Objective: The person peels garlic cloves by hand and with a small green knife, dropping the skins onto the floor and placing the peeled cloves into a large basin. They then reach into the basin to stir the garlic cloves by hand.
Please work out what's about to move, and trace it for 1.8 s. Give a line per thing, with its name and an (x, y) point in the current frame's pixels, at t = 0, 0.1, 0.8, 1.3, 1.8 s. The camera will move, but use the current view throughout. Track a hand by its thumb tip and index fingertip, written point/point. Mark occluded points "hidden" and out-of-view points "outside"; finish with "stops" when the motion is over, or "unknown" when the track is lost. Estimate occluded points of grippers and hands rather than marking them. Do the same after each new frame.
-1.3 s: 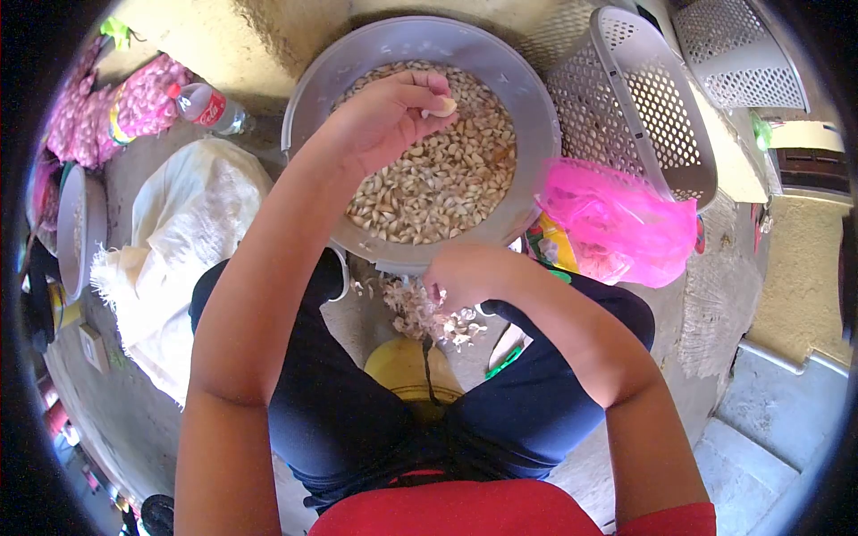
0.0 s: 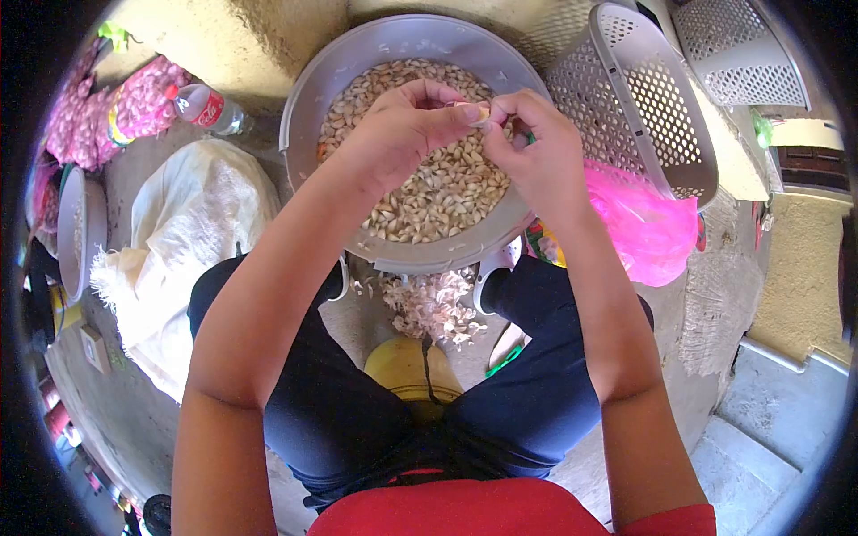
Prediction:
left hand: (466, 106)/(464, 100) (467, 104)/(465, 99) (454, 81)/(467, 83) (465, 91)/(470, 91) (468, 98)/(474, 95)
right hand: (491, 131)/(497, 122) (491, 128)/(497, 119) (488, 113)/(492, 100) (495, 129)/(503, 118) (498, 122)/(508, 120)

